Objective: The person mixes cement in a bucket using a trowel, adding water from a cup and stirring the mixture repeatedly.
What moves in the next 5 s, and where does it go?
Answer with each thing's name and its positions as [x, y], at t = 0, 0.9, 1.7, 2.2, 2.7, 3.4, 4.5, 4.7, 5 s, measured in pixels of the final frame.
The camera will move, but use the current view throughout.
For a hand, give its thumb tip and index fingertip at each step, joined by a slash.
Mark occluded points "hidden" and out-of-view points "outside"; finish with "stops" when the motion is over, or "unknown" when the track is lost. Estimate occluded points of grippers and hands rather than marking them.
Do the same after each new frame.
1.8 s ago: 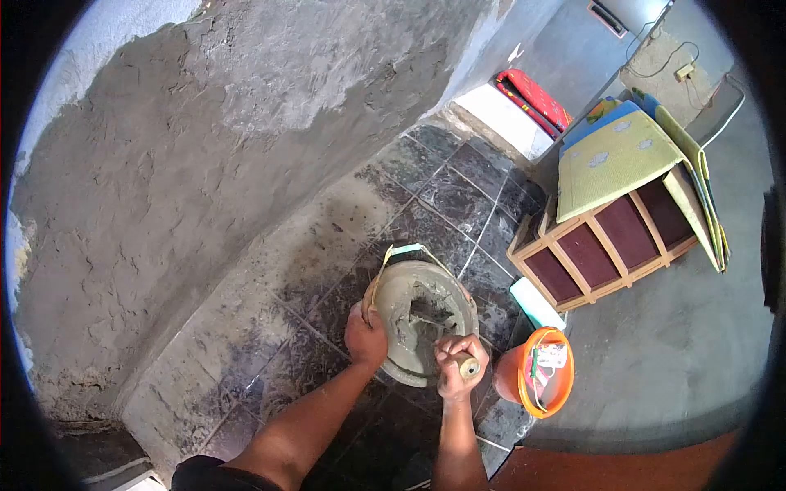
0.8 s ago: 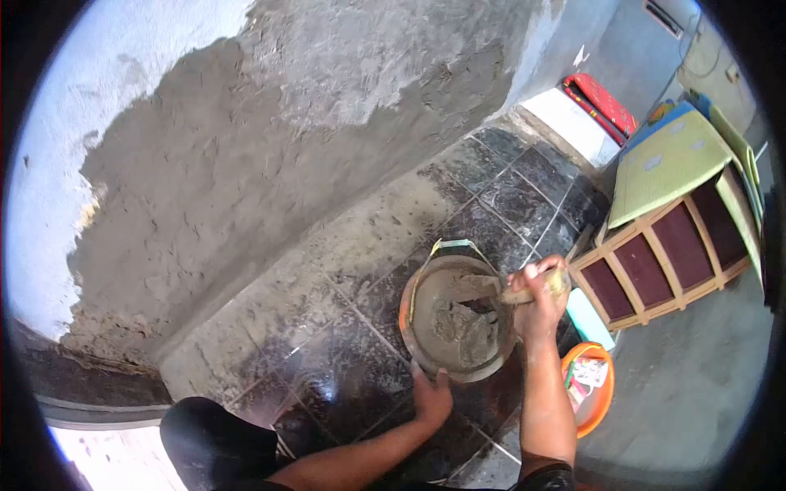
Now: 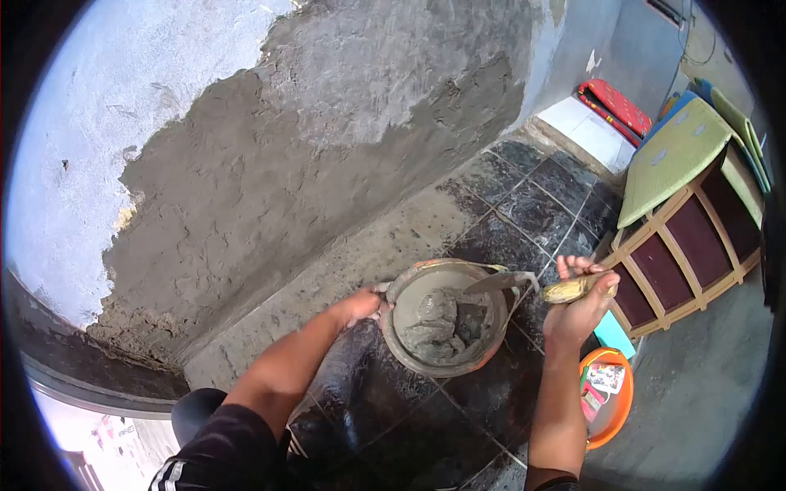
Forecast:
cement-coated bucket: [445, 318] [425, 311] [435, 309] [435, 310] [431, 308] [422, 310] stops
wooden-handled trowel: [528, 285] [414, 283] [445, 311] [469, 321] [450, 271] [426, 289] [429, 267] [415, 274] [421, 296]
left hand: [393, 306]/[400, 291] [377, 299]/[387, 297] [381, 301]/[386, 299] [380, 301]/[387, 299] [378, 300]/[381, 298] stops
right hand: [616, 277]/[594, 268] [421, 256]/[426, 255] [472, 300]/[476, 293] [504, 307]/[509, 301] [494, 256]/[502, 249] [440, 267]/[443, 267] [458, 242]/[462, 237] [435, 250]/[440, 246] [441, 278]/[446, 273]

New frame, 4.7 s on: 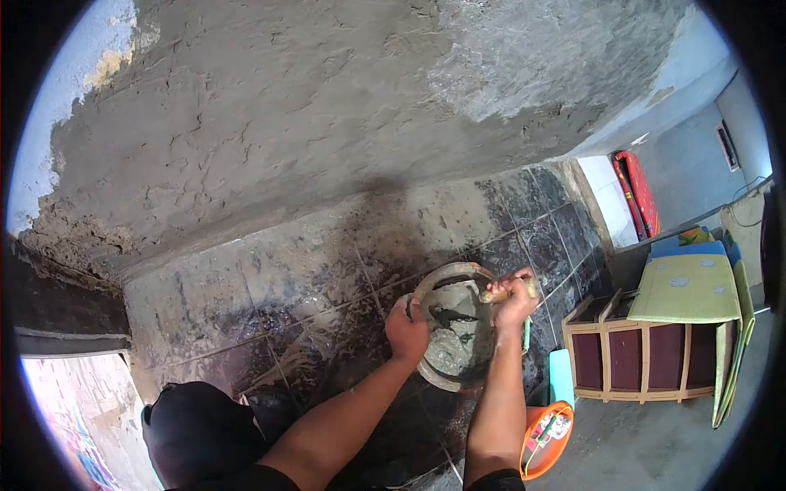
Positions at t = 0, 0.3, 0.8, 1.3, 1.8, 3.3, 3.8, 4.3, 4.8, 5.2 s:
wooden-handled trowel: [476, 296] [475, 321] [507, 330] [502, 309] [475, 306] [500, 314] [512, 362] [499, 303] [546, 330] [517, 331]
right hand: [511, 283]/[516, 280] [505, 314]/[512, 311] [553, 336]/[558, 330] [551, 305]/[550, 307] [502, 296]/[506, 295] [537, 295]/[535, 297] [567, 358]/[565, 361] [534, 279]/[531, 282] [593, 327]/[592, 328] [554, 343]/[566, 335]

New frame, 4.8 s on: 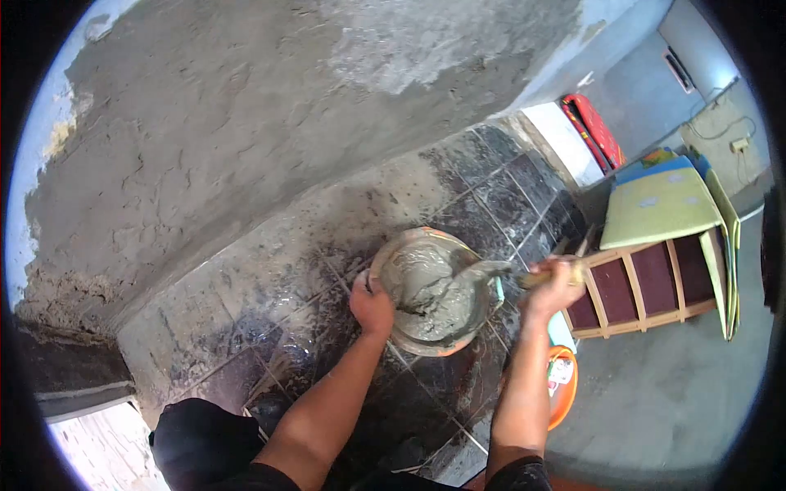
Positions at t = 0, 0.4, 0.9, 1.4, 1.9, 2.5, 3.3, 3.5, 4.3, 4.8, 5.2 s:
wooden-handled trowel: [506, 274] [483, 282] [480, 284] [480, 284] [480, 284] [480, 284] [480, 284] [480, 284] [482, 288] [451, 304] [471, 274]
white patterned cup: [560, 371] [560, 371] [558, 368] [586, 379] [593, 354] [467, 323] [579, 376] [568, 391] [554, 386] stops
right hand: [553, 259]/[552, 261] [521, 285]/[533, 275] [558, 376]/[559, 374] [575, 392]/[586, 390] [589, 372]/[606, 372] [471, 346]/[481, 321] [578, 382]/[592, 380] [562, 392]/[570, 390] [520, 275]/[524, 284] [481, 289]/[489, 288] [499, 253]/[504, 253]

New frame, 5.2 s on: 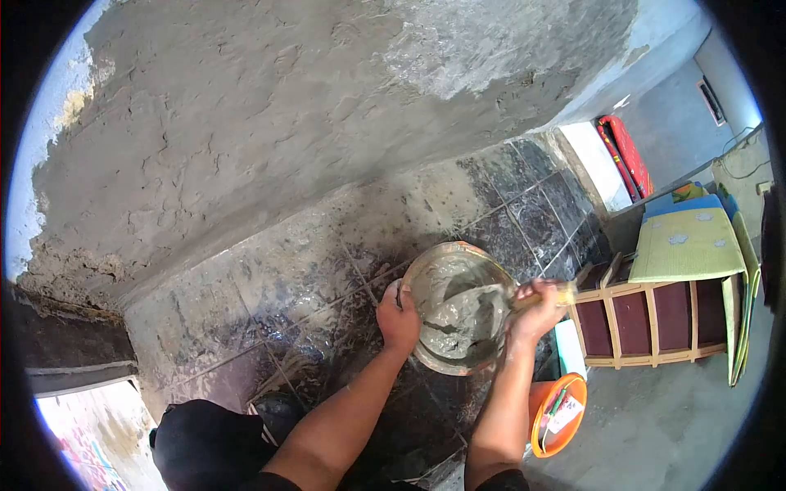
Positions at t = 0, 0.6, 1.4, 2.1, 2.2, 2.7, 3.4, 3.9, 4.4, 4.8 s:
wooden-handled trowel: [505, 297] [478, 311] [507, 318] [468, 286] [469, 288] [484, 303] [505, 308] [518, 307] [467, 313] [485, 320]
right hand: [540, 281]/[544, 282] [509, 303]/[513, 304] [547, 312]/[551, 312] [495, 266]/[501, 264] [495, 269]/[501, 266] [512, 286]/[516, 284] [547, 296]/[549, 298] [561, 305]/[554, 309] [501, 314]/[503, 317] [531, 315]/[529, 324]

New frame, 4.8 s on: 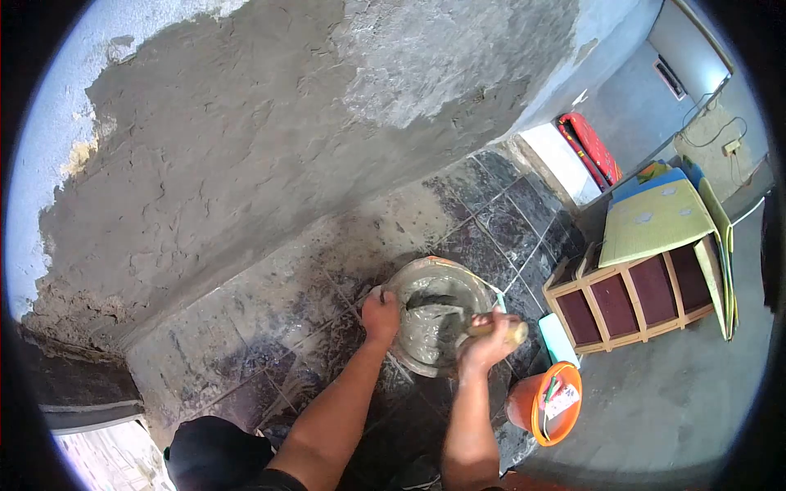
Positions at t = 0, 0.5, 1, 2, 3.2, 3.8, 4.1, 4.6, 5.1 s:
cement-coated bucket: [437, 315] [435, 333] [441, 345] [447, 348] stops
wooden-handled trowel: [462, 322] [524, 324] [484, 339] [459, 378] [481, 325] [461, 351] [458, 363] [493, 364] [503, 329]
left hand: [388, 292]/[385, 288] [392, 362]/[384, 357] [441, 412]/[443, 415] [398, 312]/[402, 321] [408, 316]/[404, 318] stops
right hand: [499, 309]/[499, 317] [577, 320]/[570, 324] [517, 321]/[517, 326] [478, 381]/[481, 381] [514, 312]/[513, 316] [476, 354]/[481, 354] [470, 370]/[475, 370] [526, 370]/[531, 369] [538, 335]/[542, 335]

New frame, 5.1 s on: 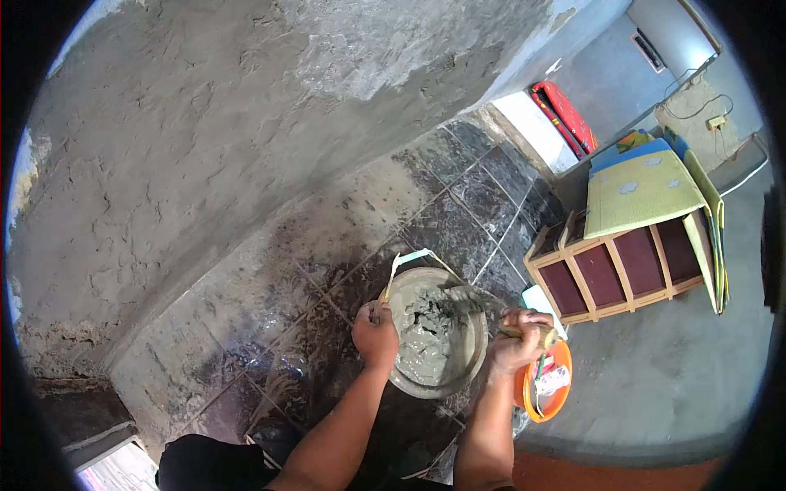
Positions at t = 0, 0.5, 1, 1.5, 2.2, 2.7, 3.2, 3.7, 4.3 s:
wooden-handled trowel: [490, 315] [456, 316] [441, 321] [450, 355] [477, 322] [461, 313] [445, 331] [470, 325] [517, 328]
right hand: [528, 320]/[532, 319] [486, 308]/[492, 307] [465, 313]/[471, 311] [480, 357]/[486, 356] [507, 321]/[511, 322] [490, 300]/[492, 302] [464, 324]/[468, 323] [503, 313]/[505, 311] [563, 319]/[563, 318]

